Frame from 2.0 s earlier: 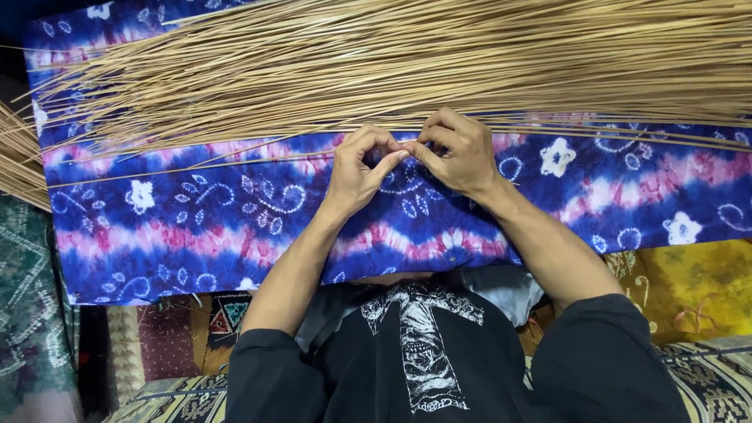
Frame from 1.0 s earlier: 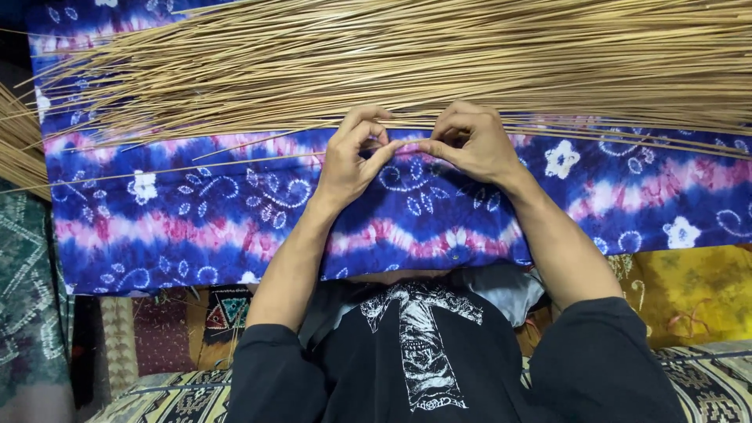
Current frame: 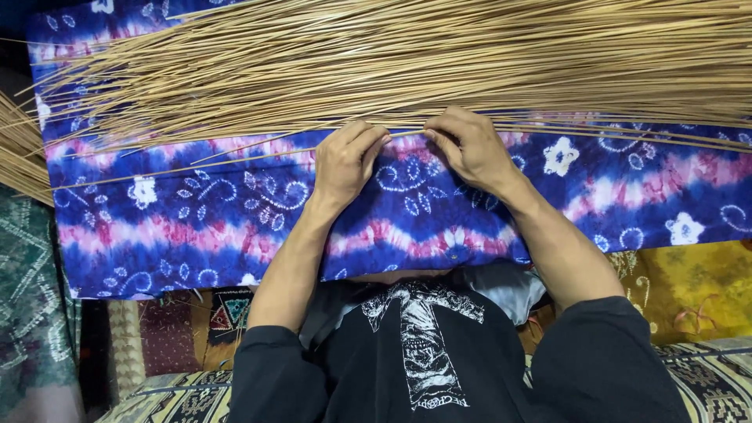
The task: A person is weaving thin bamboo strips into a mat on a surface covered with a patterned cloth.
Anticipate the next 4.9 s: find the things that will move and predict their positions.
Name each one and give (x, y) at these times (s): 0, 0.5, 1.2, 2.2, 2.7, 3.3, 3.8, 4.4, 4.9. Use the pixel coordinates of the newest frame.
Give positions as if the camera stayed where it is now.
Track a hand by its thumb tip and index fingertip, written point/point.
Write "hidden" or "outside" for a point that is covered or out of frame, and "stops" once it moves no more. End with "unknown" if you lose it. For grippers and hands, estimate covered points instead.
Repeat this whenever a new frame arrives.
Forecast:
thin bamboo strip: (300, 150) (296, 146) (281, 146) (259, 139) (256, 137) (259, 134) stops
left hand: (384, 134)/(385, 135) (376, 129)/(376, 127) (362, 123)/(364, 123) (365, 119)/(367, 119) (369, 118)/(371, 119) (365, 114)/(367, 115) (360, 111)/(362, 112) (368, 118)/(369, 117) (366, 118)/(367, 119)
right hand: (428, 133)/(422, 130) (432, 122)/(434, 115) (457, 103)/(456, 94) (462, 94)/(464, 100) (475, 82)/(476, 95) (467, 79)/(466, 89) (470, 78)/(464, 90) (469, 76)/(465, 88) (460, 87)/(463, 98)

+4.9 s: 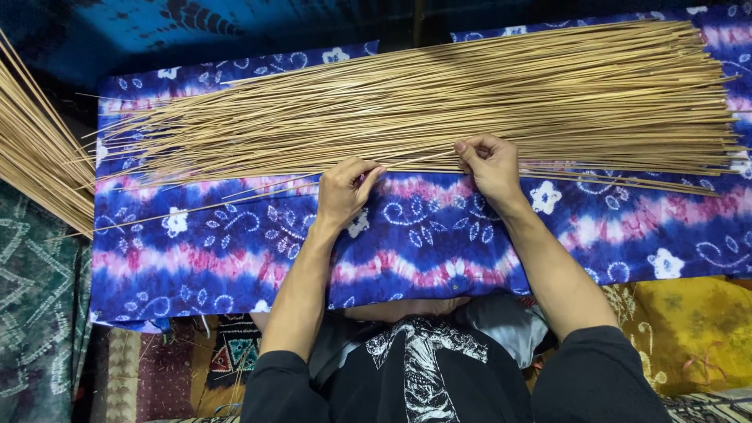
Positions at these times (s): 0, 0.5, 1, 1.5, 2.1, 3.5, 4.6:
thin bamboo strip: (291, 180) (306, 188) (308, 191) (321, 183) (340, 177) (390, 182) (397, 180)
left hand: (379, 168)/(379, 169) (391, 180)/(388, 181) (391, 176)/(391, 178) (395, 181)/(395, 181) (382, 176)/(388, 174) (380, 183)/(380, 185) (379, 185)/(380, 184)
right hand: (457, 144)/(460, 153) (417, 178)/(421, 177) (419, 173)/(418, 174) (416, 178)/(418, 176) (428, 171)/(426, 171) (425, 179)/(429, 183) (423, 179)/(428, 181)

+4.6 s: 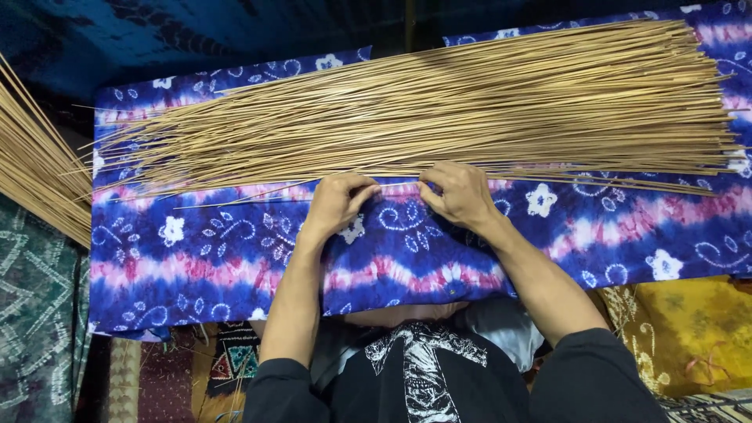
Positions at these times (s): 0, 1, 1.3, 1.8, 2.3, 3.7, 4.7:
right hand: (419, 182)/(425, 185) (414, 195)/(412, 192) (414, 194)/(411, 191) (415, 194)/(409, 190) (414, 193)/(411, 192) (418, 192)/(420, 191) (420, 190)/(419, 189)

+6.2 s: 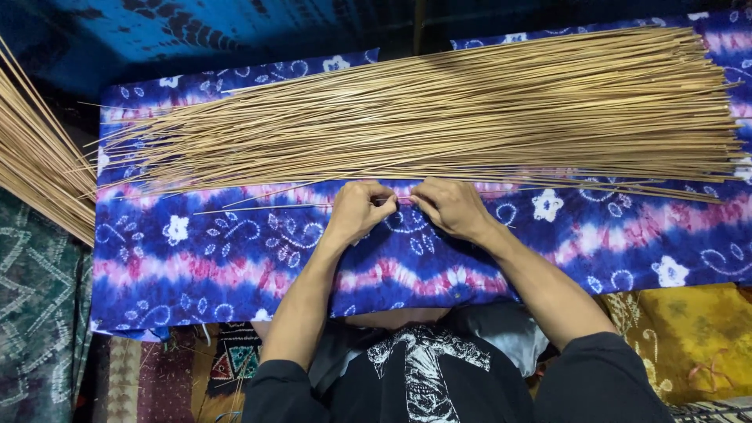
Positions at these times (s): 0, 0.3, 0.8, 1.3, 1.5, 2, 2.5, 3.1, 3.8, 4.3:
right hand: (415, 198)/(414, 199) (415, 197)/(414, 200) (415, 199)/(414, 200) (413, 200)/(413, 201) (413, 199)/(413, 200) (414, 199)/(413, 200) (413, 201)/(411, 202) (421, 193)/(420, 195) (424, 188)/(430, 192) (410, 199)/(414, 204)

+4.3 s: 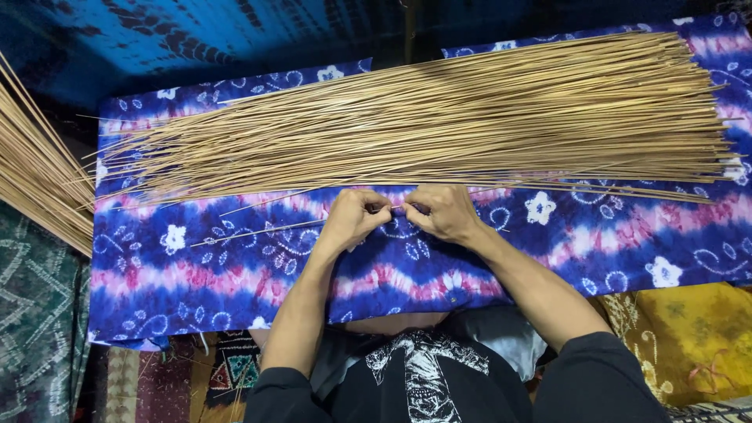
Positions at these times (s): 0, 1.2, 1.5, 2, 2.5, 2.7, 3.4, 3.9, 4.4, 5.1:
thin bamboo strip: (397, 207) (401, 203) (415, 189) (400, 209) (417, 191) (424, 189) (405, 210) (422, 201) (406, 211) (411, 209)
left hand: (391, 214)/(391, 210) (384, 212)/(386, 209) (361, 204)/(363, 199) (392, 216)/(394, 212) (365, 211)/(367, 207) (367, 210)/(370, 205) (393, 220)/(393, 217) (384, 217)/(386, 214) (394, 219)/(391, 218) (392, 221)/(393, 217)
right hand: (404, 204)/(409, 208) (411, 198)/(417, 203) (440, 183)/(445, 186) (406, 205)/(413, 210) (444, 185)/(450, 187) (455, 181)/(461, 183) (409, 210)/(414, 213) (426, 198)/(432, 202) (404, 212)/(413, 215) (416, 209)/(419, 210)

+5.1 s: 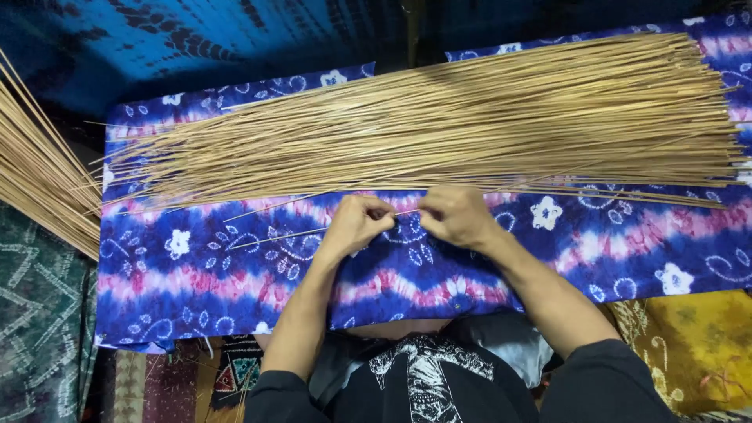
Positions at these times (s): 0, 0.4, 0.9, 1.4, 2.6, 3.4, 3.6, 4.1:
thin bamboo strip: (414, 210) (402, 214) (439, 189) (404, 213) (414, 207) (416, 207) (420, 202) (436, 199)
left hand: (394, 222)/(395, 218) (396, 222)/(392, 220) (367, 211)/(366, 209) (398, 220)/(394, 219) (393, 219)/(392, 216) (395, 217)/(394, 215) (388, 217)/(389, 214) (385, 215)/(384, 212)
right hand: (418, 210)/(422, 212) (405, 217)/(406, 219) (450, 185)/(454, 187) (407, 215)/(410, 218) (417, 205)/(423, 208) (421, 207)/(427, 209) (425, 201)/(431, 204) (440, 197)/(450, 201)

